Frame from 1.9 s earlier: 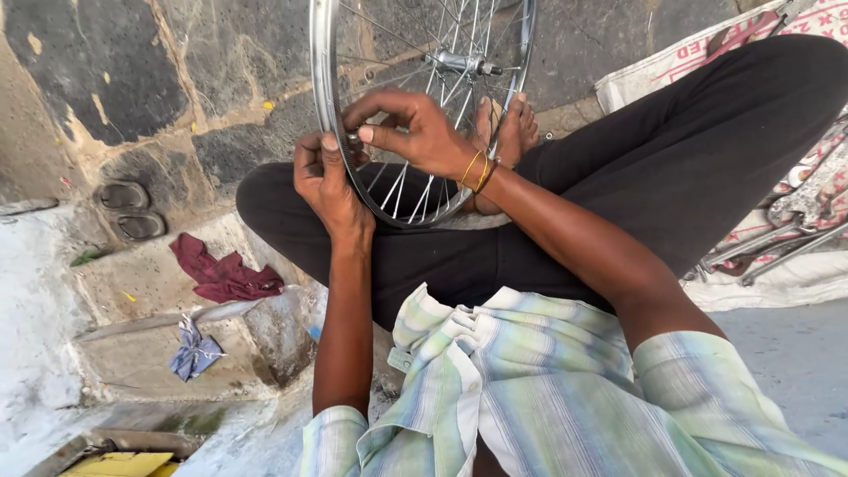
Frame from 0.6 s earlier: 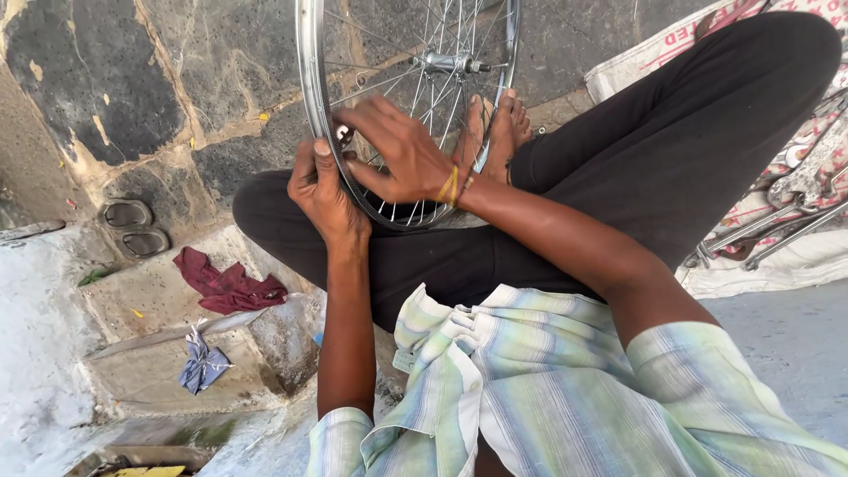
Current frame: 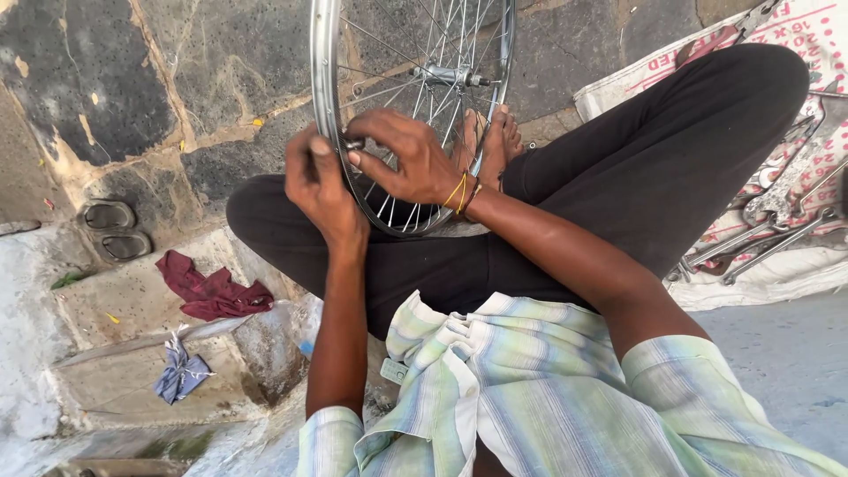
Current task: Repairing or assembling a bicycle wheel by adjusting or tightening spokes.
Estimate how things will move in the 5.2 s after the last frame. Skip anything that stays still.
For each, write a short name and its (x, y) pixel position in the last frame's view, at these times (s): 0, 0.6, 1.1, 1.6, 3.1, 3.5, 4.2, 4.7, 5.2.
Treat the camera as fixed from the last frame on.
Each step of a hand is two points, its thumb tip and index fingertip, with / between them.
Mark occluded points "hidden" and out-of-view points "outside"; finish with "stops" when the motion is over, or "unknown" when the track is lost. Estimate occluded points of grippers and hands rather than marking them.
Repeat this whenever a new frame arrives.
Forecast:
silver spoked bicycle wheel: (447, 76) (452, 68) (449, 70) (446, 64) (449, 68) (442, 61) (455, 47) (455, 56) (456, 57)
small metal spoke wrench: (354, 143) (396, 127) (378, 151) (375, 150) (371, 155) (384, 118) (362, 132) (363, 138) (370, 144)
left hand: (311, 139)/(320, 127) (341, 149)/(359, 155) (344, 154)/(353, 147) (341, 152)/(349, 149) (349, 151)/(359, 136) (314, 121)/(337, 138) (338, 143)/(350, 145) (338, 141)/(344, 127) (345, 150)/(342, 139)
right hand: (353, 156)/(351, 132) (391, 149)/(390, 121) (384, 162)/(373, 125) (378, 159)/(368, 141) (379, 159)/(377, 131) (388, 142)/(391, 123) (365, 148)/(361, 120) (374, 161)/(369, 127) (369, 162)/(368, 132)

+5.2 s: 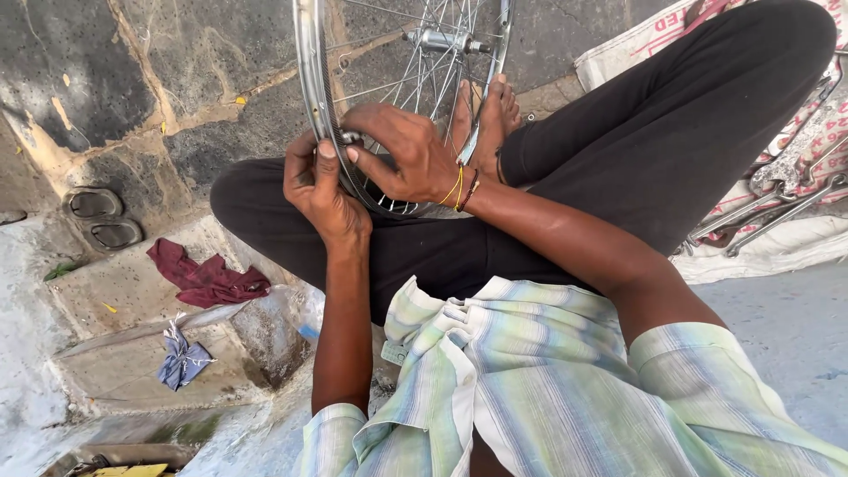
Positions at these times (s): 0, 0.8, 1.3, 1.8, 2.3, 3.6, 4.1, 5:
silver spoked bicycle wheel: (439, 40) (430, 58) (431, 52) (425, 55) (424, 55) (429, 55) (427, 44) (431, 75)
small metal spoke wrench: (351, 138) (352, 164) (350, 155) (349, 165) (351, 156) (324, 135) (325, 135) (356, 138)
left hand: (326, 146)/(322, 134) (326, 168)/(336, 176) (317, 164)/(330, 161) (318, 163)/(330, 162) (319, 160)/(331, 159) (291, 145)/(302, 126) (299, 152)/(311, 140) (309, 118)/(326, 136)
right hand: (351, 157)/(348, 125) (365, 171)/(351, 152) (359, 170)/(347, 146) (359, 172)/(345, 139) (354, 173)/(344, 140) (337, 166)/(328, 128) (333, 149)/(322, 114) (354, 161)/(349, 137)

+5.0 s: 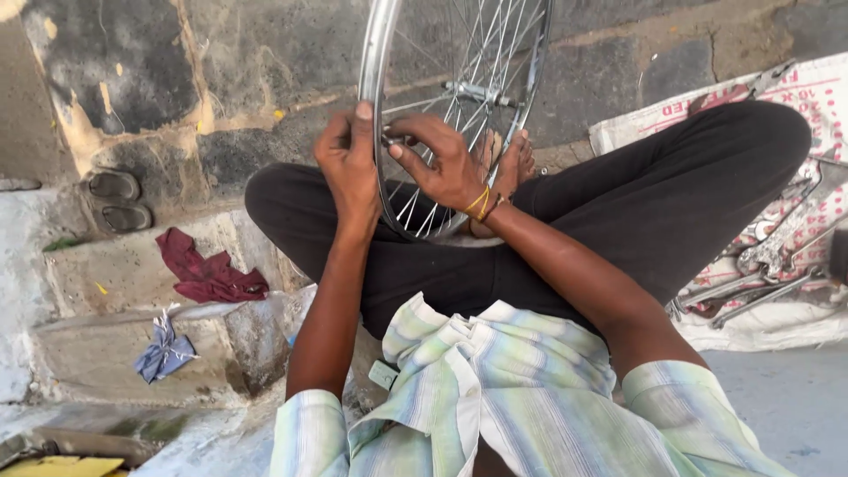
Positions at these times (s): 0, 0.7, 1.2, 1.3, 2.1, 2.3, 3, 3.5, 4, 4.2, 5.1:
silver spoked bicycle wheel: (473, 91) (452, 79) (454, 76) (455, 76) (462, 79) (461, 74) (447, 73) (423, 90) (319, 54) (130, 28) (270, 94)
small metal spoke wrench: (395, 139) (378, 156) (373, 158) (374, 152) (380, 158) (377, 148) hidden hidden hidden hidden (448, 83)
left hand: (358, 114)/(368, 133) (349, 161)/(356, 158) (348, 158)/(354, 157) (348, 156)/(355, 157) (353, 156)/(359, 154) (349, 155)/(356, 159) (347, 149)/(357, 139) (344, 124)/(364, 113) (290, 24)/(308, 48) (131, 75)/(126, 49) (223, 92)/(239, 69)
right hand: (390, 159)/(389, 137) (385, 168)/(378, 149) (385, 174)/(376, 147) (384, 168)/(378, 150) (383, 170)/(369, 133) (377, 174)/(372, 136) (426, 196)/(422, 160) outside (425, 208)/(422, 197) (389, 185)/(374, 171) (450, 83)/(450, 81)

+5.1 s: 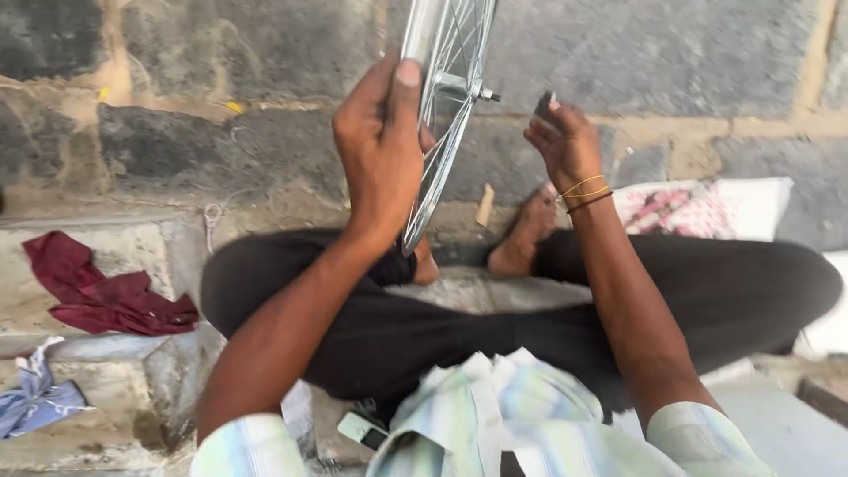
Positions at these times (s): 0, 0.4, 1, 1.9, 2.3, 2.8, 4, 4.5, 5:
silver spoked bicycle wheel: (453, 85) (563, 190) (593, 181) (601, 156) (603, 160) (610, 157) (584, 161) stops
small metal spoke wrench: (546, 106) (545, 228) (534, 220) (480, 215) (498, 215) (499, 208) (472, 219) (478, 226) (472, 233)
left hand: (410, 68)/(416, 40) (462, 200)/(471, 177) (484, 189)/(485, 210) (458, 216)/(457, 201) (458, 213)/(461, 215) (461, 211)/(460, 202) (455, 220)/(458, 218) (439, 222)/(445, 216) (440, 227)/(442, 224)
right hand: (551, 108)/(546, 104) (538, 245)/(555, 227) (514, 242)/(539, 216) (478, 227)/(488, 193) (494, 237)/(517, 197) (486, 228)/(510, 214) (462, 236)/(468, 197) (480, 240)/(484, 216) (478, 250)/(481, 218)

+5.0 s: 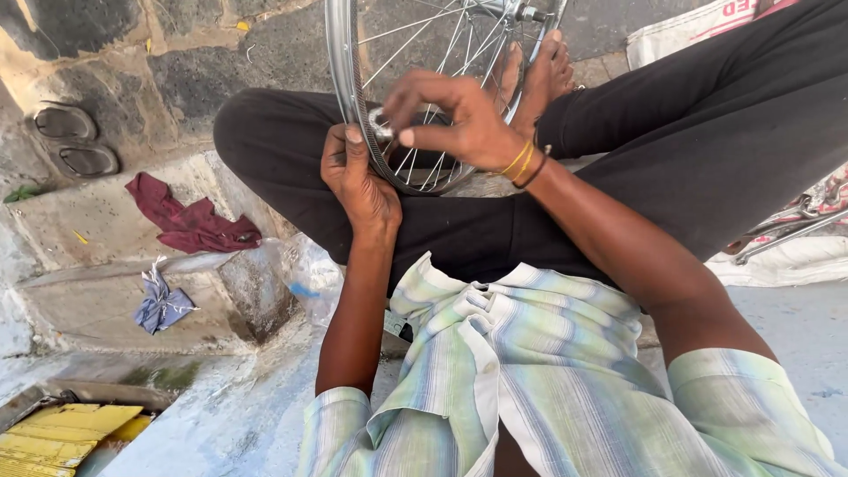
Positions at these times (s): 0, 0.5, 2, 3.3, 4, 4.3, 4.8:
silver spoked bicycle wheel: (488, 5) (483, 4) (505, 0) (499, 7) (498, 8) (492, 11) (500, 5)
small metal spoke wrench: (382, 129) (388, 123) (374, 91) (410, 61) (384, 104) (381, 107) (390, 108)
left hand: (349, 131)/(362, 131) (358, 131)/(374, 119) (337, 97)/(355, 92) (347, 84)/(368, 90) (350, 109)/(364, 119) (345, 109)/(358, 115) (360, 111)/(375, 88)
right hand: (396, 146)/(385, 110) (398, 139)/(391, 111) (385, 107)/(376, 55) (406, 86)/(411, 49) (396, 122)/(395, 98) (395, 133)/(386, 94) (394, 113)/(399, 83)

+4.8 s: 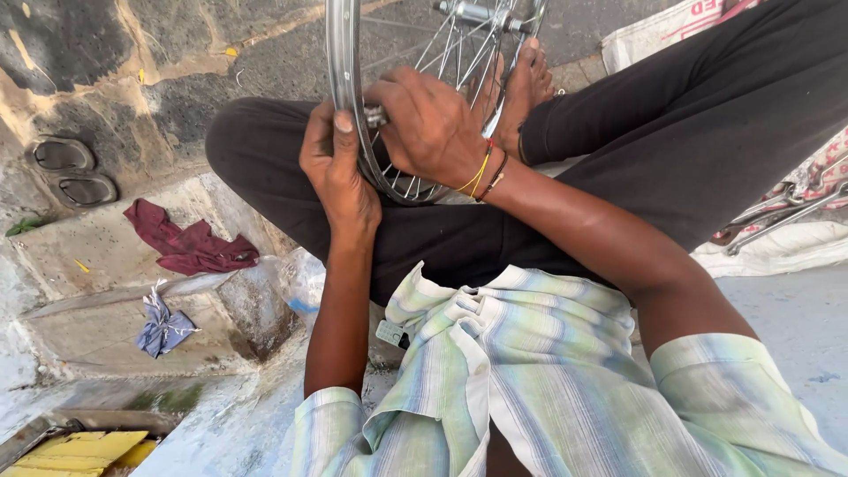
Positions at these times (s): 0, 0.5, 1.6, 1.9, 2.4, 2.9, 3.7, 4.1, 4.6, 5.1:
left hand: (346, 121)/(360, 98) (340, 113)/(361, 98) (349, 106)/(371, 109) (346, 109)/(371, 102) (350, 106)/(371, 115) (349, 103)/(370, 120) (345, 118)/(359, 143) (338, 122)/(346, 119) (335, 115)/(337, 104) (341, 117)/(358, 118)
right hand: (380, 122)/(382, 93) (377, 126)/(379, 92) (386, 120)/(391, 98) (380, 117)/(383, 87) (387, 115)/(383, 85) (383, 116)/(370, 63) (389, 122)/(386, 90) (385, 131)/(372, 108) (372, 125)/(375, 94) (369, 124)/(374, 96)

